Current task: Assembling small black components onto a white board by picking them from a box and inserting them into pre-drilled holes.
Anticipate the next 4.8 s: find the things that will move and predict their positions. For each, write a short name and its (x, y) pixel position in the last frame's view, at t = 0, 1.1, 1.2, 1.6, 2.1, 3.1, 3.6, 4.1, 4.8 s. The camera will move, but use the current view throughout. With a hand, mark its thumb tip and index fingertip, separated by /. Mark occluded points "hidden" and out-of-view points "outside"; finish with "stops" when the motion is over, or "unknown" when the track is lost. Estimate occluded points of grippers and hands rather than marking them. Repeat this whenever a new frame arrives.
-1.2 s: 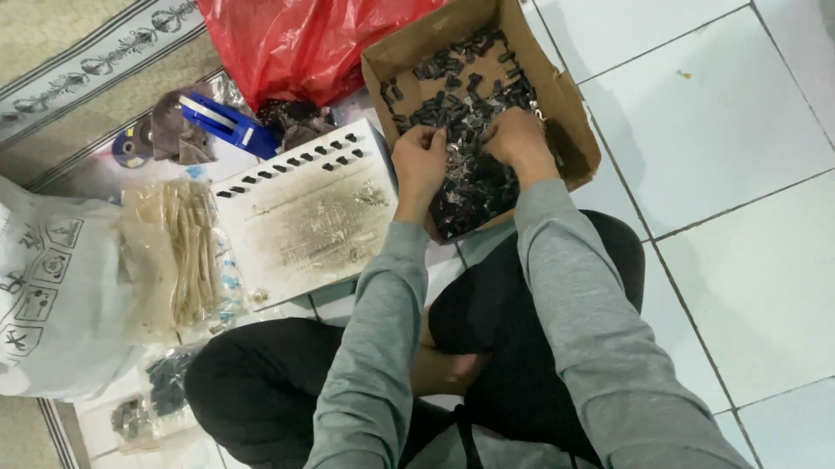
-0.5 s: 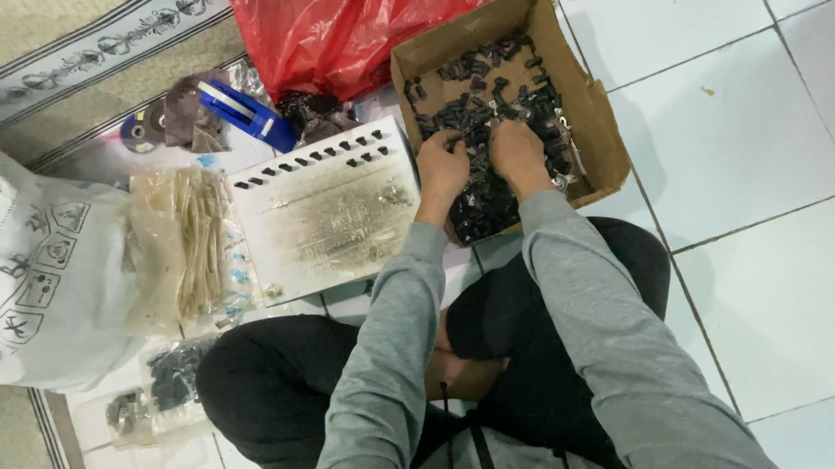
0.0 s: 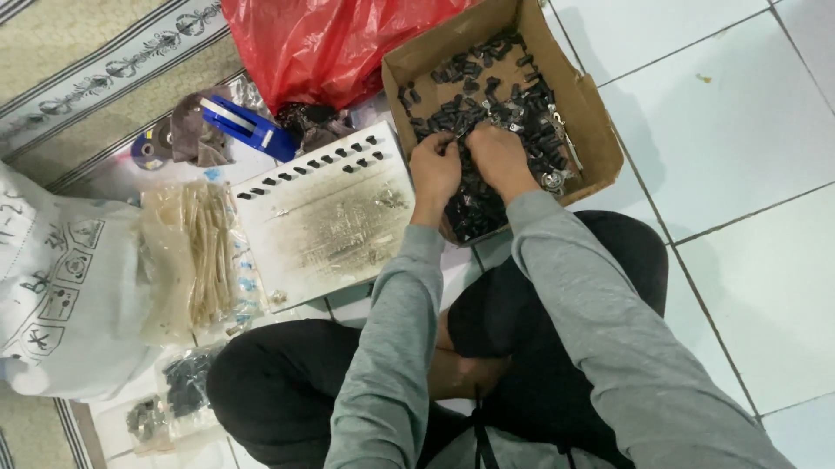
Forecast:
left hand: (451, 143)/(450, 137) (447, 135)/(446, 129) (446, 134)/(445, 128) (443, 132)/(447, 127) (440, 143)/(441, 135) (439, 141)/(440, 134) (440, 140)/(442, 133) (443, 138)/(445, 129) (399, 184)/(401, 170)
right hand: (478, 139)/(482, 129) (472, 147)/(469, 148) (469, 147)/(467, 149) (470, 138)/(469, 135) (465, 146)/(465, 150) (474, 151)/(463, 145) (459, 153)/(458, 157) (465, 138)/(471, 128) (444, 138)/(443, 136)

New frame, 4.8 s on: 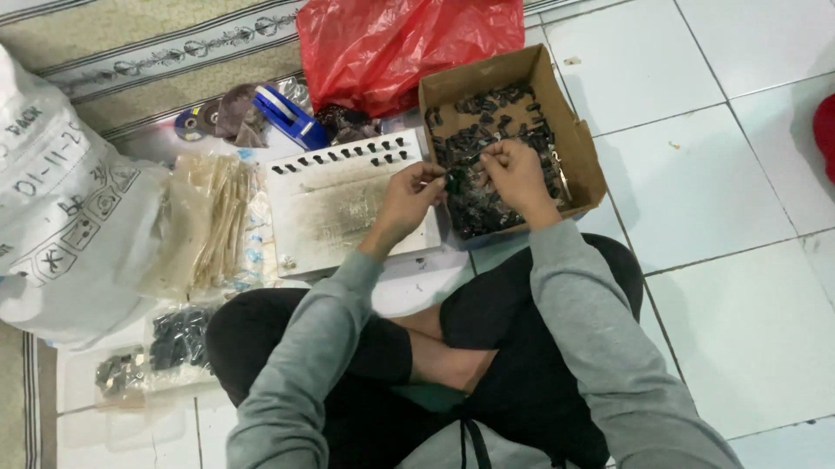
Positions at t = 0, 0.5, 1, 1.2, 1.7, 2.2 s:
small black plastic component: (446, 173) (380, 166) (383, 167) (386, 166) stops
small dark clip piece: (481, 155) (396, 163) (388, 164) (389, 163) (398, 172) (397, 166)
left hand: (440, 182)/(443, 173) (376, 175)/(379, 167) (380, 173)/(383, 165) (383, 174)/(384, 165) stops
right hand: (483, 155)/(481, 155) (401, 162)/(398, 164) (393, 163)/(391, 167) (394, 162)/(392, 167) (402, 170)/(400, 175) (401, 170)/(399, 168)

